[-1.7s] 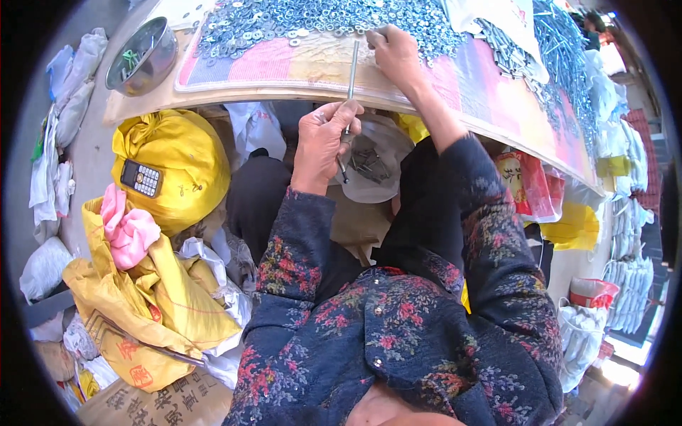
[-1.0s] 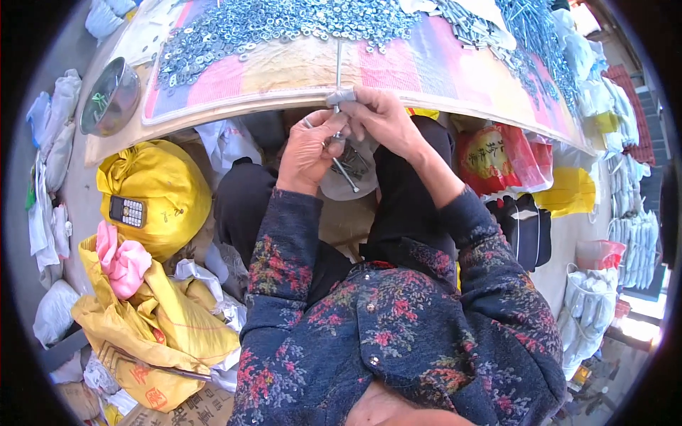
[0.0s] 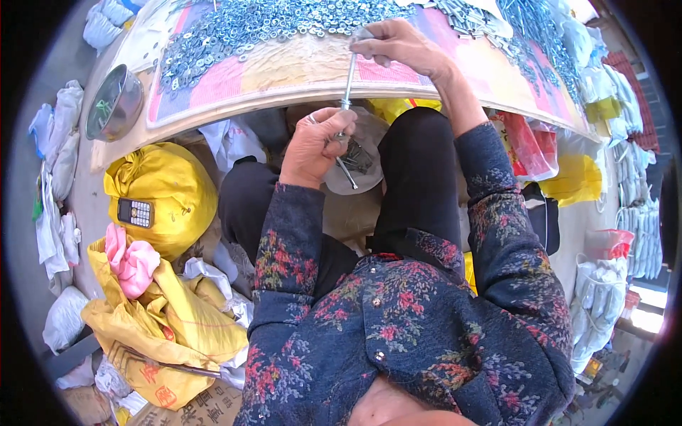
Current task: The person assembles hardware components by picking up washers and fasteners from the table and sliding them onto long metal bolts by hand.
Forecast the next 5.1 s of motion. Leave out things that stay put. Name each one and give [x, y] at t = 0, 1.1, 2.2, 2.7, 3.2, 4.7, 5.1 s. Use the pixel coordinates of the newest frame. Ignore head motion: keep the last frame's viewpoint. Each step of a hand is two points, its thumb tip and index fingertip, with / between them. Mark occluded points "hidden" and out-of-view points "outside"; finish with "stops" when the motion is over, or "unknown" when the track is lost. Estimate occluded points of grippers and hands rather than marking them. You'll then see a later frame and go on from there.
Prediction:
long silver bolt: [348, 91] [310, 97] hidden hidden hidden hidden hidden
long silver bolt: [344, 169] hidden [291, 187] [352, 120] [378, 110] [293, 92] [239, 102]
left hand: [346, 115]/[350, 114] [319, 113]/[314, 109] [323, 142]/[310, 120] [357, 135]/[364, 127] [366, 127]/[375, 142] [297, 117]/[302, 118] [250, 117]/[257, 109]
right hand: [354, 50]/[357, 55] [379, 11]/[295, 28] [341, 137]/[344, 125] [364, 90]/[363, 97] [467, 37]/[463, 37] [291, 87]/[285, 91] [241, 54]/[251, 45]

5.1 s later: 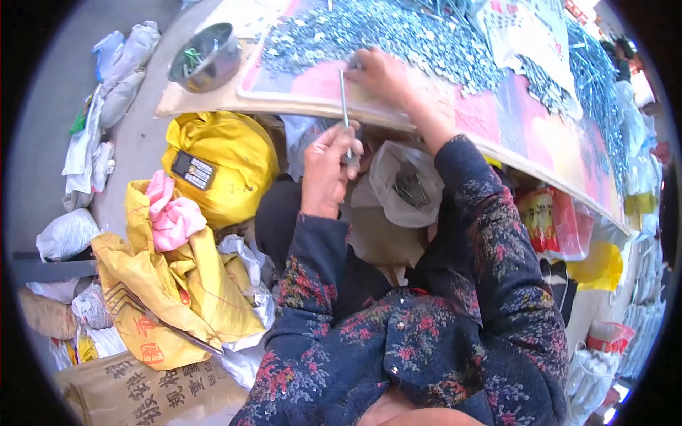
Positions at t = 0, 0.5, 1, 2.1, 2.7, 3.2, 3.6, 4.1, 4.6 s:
long silver bolt: [345, 113] [370, 121] [386, 123] [384, 111] [370, 108] [385, 113] [419, 121] [441, 127] [452, 131]
left hand: [353, 131]/[359, 126] [372, 140]/[376, 137] [386, 143]/[391, 140] [388, 127]/[393, 126] [379, 126]/[384, 126] [388, 130]/[391, 128] [422, 143]/[424, 144] [434, 143]/[438, 150] [444, 153]/[444, 153]
right hand: [354, 68]/[363, 62] [371, 80]/[370, 91] [392, 73]/[388, 83] [388, 64]/[396, 61] [405, 77]/[404, 76] [392, 66]/[398, 74] [434, 81]/[427, 87] [450, 110]/[445, 106] [494, 93]/[500, 93]

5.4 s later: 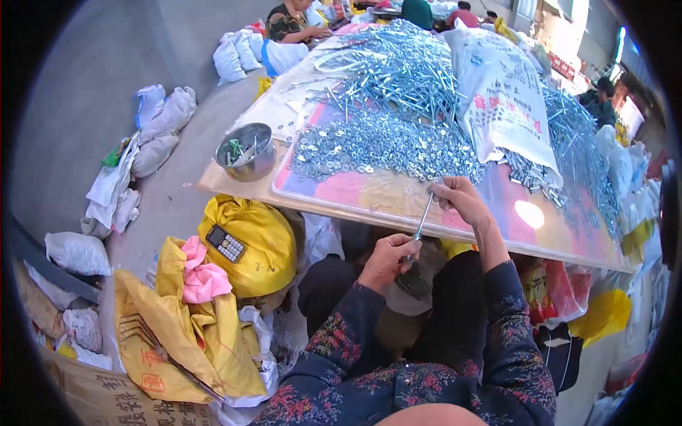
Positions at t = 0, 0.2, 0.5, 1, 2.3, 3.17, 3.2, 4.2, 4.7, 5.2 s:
long silver bolt: [422, 224] [412, 218] [412, 215] [422, 247] [395, 226] hidden hidden hidden hidden hidden
left hand: [419, 242]/[417, 245] [407, 233]/[407, 236] [413, 239]/[411, 241] [417, 244]/[415, 242] [396, 250]/[393, 252] [448, 261]/[447, 257] [448, 262]/[447, 259] [393, 262]/[394, 232] [462, 263]/[457, 260] [461, 265]/[458, 263]
right hand: [434, 187]/[436, 197] [413, 201]/[422, 208] [427, 185]/[407, 194] [460, 175]/[403, 170] [397, 228]/[388, 225] [451, 181]/[446, 184] [446, 171]/[444, 173] [383, 109]/[391, 101] [422, 114]/[425, 101] [438, 114]/[455, 116]

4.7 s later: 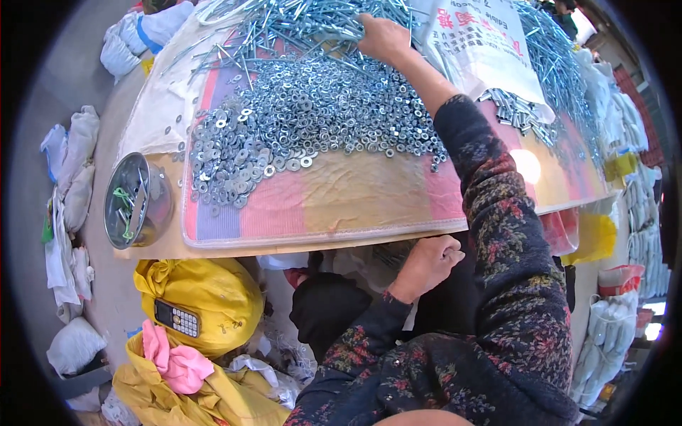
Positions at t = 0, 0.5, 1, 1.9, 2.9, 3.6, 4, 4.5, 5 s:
bunch of long silver bolts: hidden hidden hidden [380, 50] [440, 48] [463, 101] [475, 121] [496, 121] [492, 127]
left hand: [461, 256]/[453, 251] [458, 256]/[453, 250] [464, 259]/[458, 253] [466, 253]/[460, 252] [460, 258]/[458, 256] [503, 133]/[478, 110] [497, 111]/[485, 101] [514, 128]/[506, 119] [509, 136]/[503, 128]
right hand: [362, 43]/[362, 23] [385, 39]/[407, 38] [373, 59]/[395, 47] [388, 49]/[397, 40] [431, 36]/[439, 38] [451, 127]/[465, 110] [476, 158]/[485, 128] [516, 134]/[510, 131] [534, 130]/[536, 119]

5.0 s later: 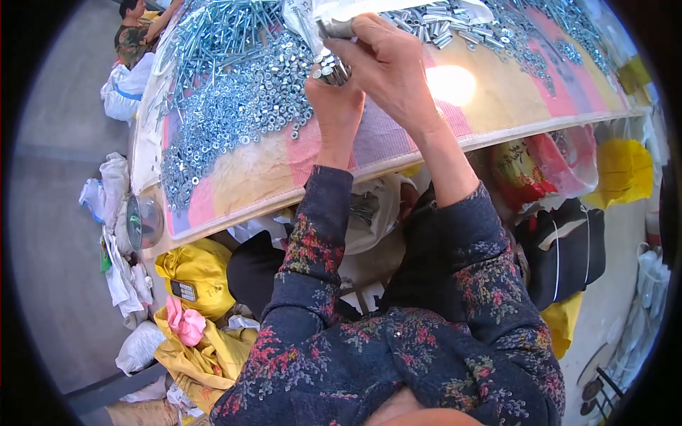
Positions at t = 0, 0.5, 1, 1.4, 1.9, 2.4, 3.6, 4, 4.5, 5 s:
bunch of long silver bolts: [332, 67] [323, 80] [304, 71] [348, 62] [372, 134] [372, 284] [223, 243] [222, 251] [264, 249] [278, 241]
long silver bolt: hidden hidden hidden hidden hidden hidden hidden hidden [261, 203] [291, 190]
left hand: [365, 63]/[354, 58] [330, 54]/[332, 53] [310, 42]/[311, 44] [363, 65]/[354, 61] [356, 99]/[380, 98] [393, 284]/[397, 273] [211, 221]/[220, 219] [213, 231]/[218, 230] [272, 232]/[280, 227] [292, 231]/[302, 224]
right hand: [330, 50]/[336, 33] [394, 31]/[386, 36] [374, 50]/[366, 56] [328, 65]/[335, 31] [362, 138]/[359, 125] [378, 254]/[373, 230] [223, 192]/[218, 186] [212, 183]/[202, 179] [245, 177]/[255, 184] [402, 50]/[408, 45]

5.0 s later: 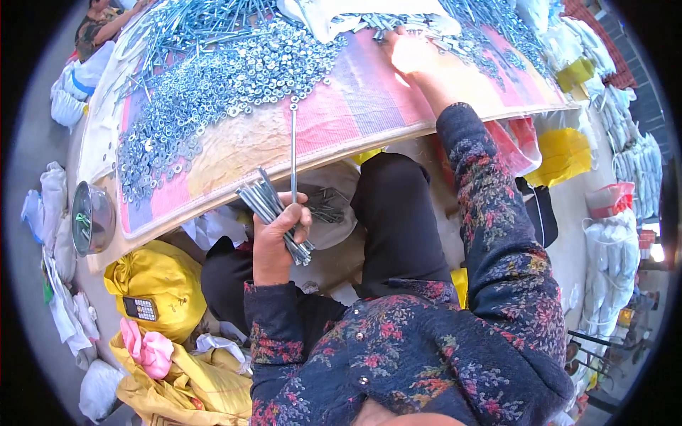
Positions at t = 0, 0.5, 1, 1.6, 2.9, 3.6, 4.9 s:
bunch of long silver bolts: [276, 218] [281, 216] [259, 239] [212, 258] [219, 237] [229, 237] [275, 219]
long silver bolt: [294, 160] [297, 154] [268, 191] [191, 214] [205, 191] [221, 188] [285, 166]
short metal sleeve: hidden [327, 86] [265, 162] [202, 228] [218, 208] [231, 209] [288, 192]
left hand: [295, 204]/[302, 198] [301, 197]/[303, 200] [274, 219]/[277, 220] [204, 237]/[212, 230] [225, 210]/[224, 209] [236, 212]/[237, 209] [294, 199]/[293, 197]
right hand: [389, 49]/[392, 47] [339, 77]/[332, 82] [254, 151]/[261, 151] [194, 146]/[205, 137] [221, 125]/[218, 118] [214, 120]/[220, 113] [318, 84]/[327, 85]

